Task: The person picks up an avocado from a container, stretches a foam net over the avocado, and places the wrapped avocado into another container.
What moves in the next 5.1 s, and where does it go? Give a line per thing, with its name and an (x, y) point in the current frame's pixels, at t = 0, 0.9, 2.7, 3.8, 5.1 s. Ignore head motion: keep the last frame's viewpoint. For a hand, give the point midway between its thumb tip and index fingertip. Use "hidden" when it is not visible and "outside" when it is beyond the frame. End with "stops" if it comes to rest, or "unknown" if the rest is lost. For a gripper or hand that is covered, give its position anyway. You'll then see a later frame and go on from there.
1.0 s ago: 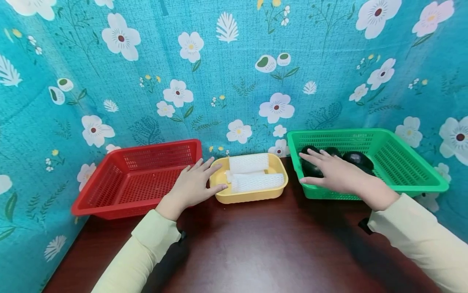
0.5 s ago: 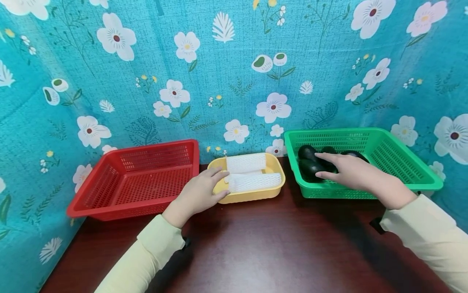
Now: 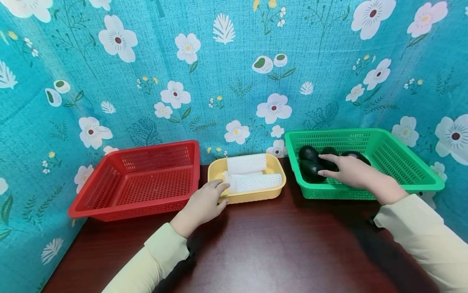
dark green avocado: (313, 169) (313, 169) (309, 173) (318, 165) (301, 173)
right hand: (324, 165) (318, 165) (313, 175) (318, 167) (300, 176)

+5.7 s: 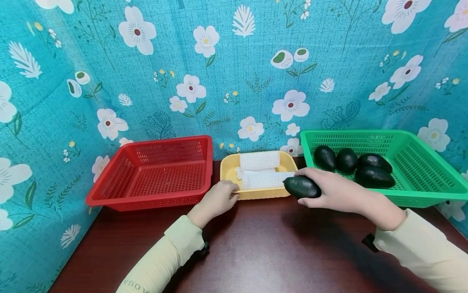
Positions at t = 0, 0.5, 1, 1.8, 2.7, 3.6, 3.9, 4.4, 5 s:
dark green avocado: (302, 187) (289, 200) (282, 209) (275, 219) stops
left hand: (243, 196) (246, 195) (247, 194) (254, 183) (260, 183) (259, 180) (256, 177) (254, 177) (248, 178)
right hand: (301, 189) (288, 202) (282, 211) (275, 223) (274, 220) (273, 219) (273, 219) (274, 213) (289, 191)

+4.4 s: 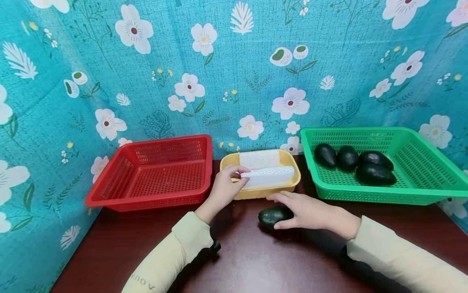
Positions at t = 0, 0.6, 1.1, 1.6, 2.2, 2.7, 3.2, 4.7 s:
white foam net sleeve: (268, 175) (264, 176) (260, 178) (256, 184) (254, 193) (250, 197) (248, 200) (246, 202)
left hand: (254, 176) (248, 178) (243, 182) (239, 191) (252, 191) (251, 196) (246, 196) (244, 195)
right hand: (274, 213) (289, 190) (295, 179) (281, 187) (271, 197) (268, 201) (273, 205) (274, 206)

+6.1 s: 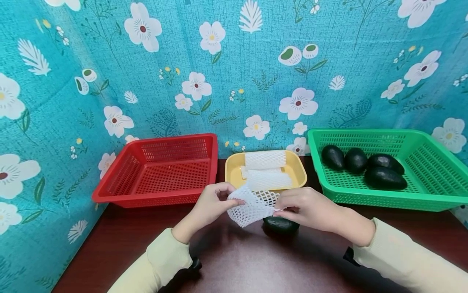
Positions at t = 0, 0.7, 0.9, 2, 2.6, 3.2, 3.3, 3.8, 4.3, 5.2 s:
dark green avocado: (281, 224) (281, 224) (281, 224) (281, 224) (281, 224) (281, 224) (281, 224) (281, 224) (281, 222) (284, 206)
white foam net sleeve: (252, 206) (252, 209) (248, 207) (248, 199) (246, 188) (234, 193) (232, 195) (234, 204) (236, 205) (237, 206)
left hand: (246, 201) (259, 207) (255, 206) (254, 200) (246, 194) (236, 199) (235, 201) (236, 209) stops
right hand: (279, 217) (271, 213) (273, 217) (263, 208) (274, 198) (284, 199) (284, 202) (286, 219) (284, 222) (286, 208)

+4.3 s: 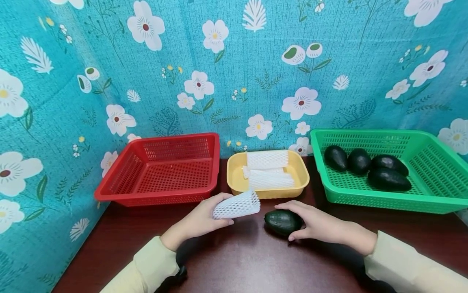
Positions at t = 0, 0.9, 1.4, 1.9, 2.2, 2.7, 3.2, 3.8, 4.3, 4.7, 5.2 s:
dark green avocado: (284, 222) (286, 206) (285, 202) (283, 204) (281, 206) (275, 207) (269, 208) (266, 206) (262, 207) stops
white foam net sleeve: (238, 205) (239, 206) (242, 206) (243, 206) (246, 207) (251, 207) (252, 208) (254, 207) (255, 208) (257, 210) (260, 209)
left hand: (239, 211) (238, 211) (242, 210) (242, 207) (246, 208) (253, 209) (256, 208) (255, 207) (258, 208) (263, 210) (262, 209)
right hand: (286, 223) (289, 209) (287, 205) (283, 206) (282, 208) (277, 209) (274, 210) (278, 206) stops

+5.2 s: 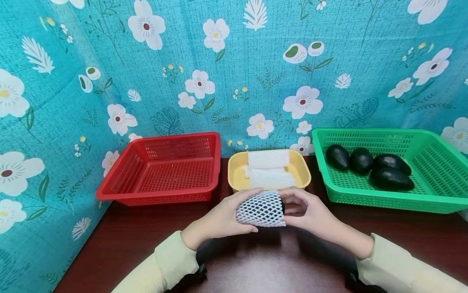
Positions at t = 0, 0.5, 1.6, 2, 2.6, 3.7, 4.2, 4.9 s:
dark green avocado: (261, 209) (261, 205) (258, 208) (259, 208) (258, 207) (248, 198) (226, 181) (202, 167)
white foam net sleeve: (261, 209) (260, 205) (261, 208) (263, 208) (263, 207) (252, 198) (229, 181) (204, 166)
left hand: (264, 209) (259, 205) (262, 208) (263, 209) (263, 208) (253, 198) (232, 181) (206, 163)
right hand: (281, 208) (285, 204) (283, 206) (281, 208) (293, 206) (330, 193) (352, 176) (382, 164)

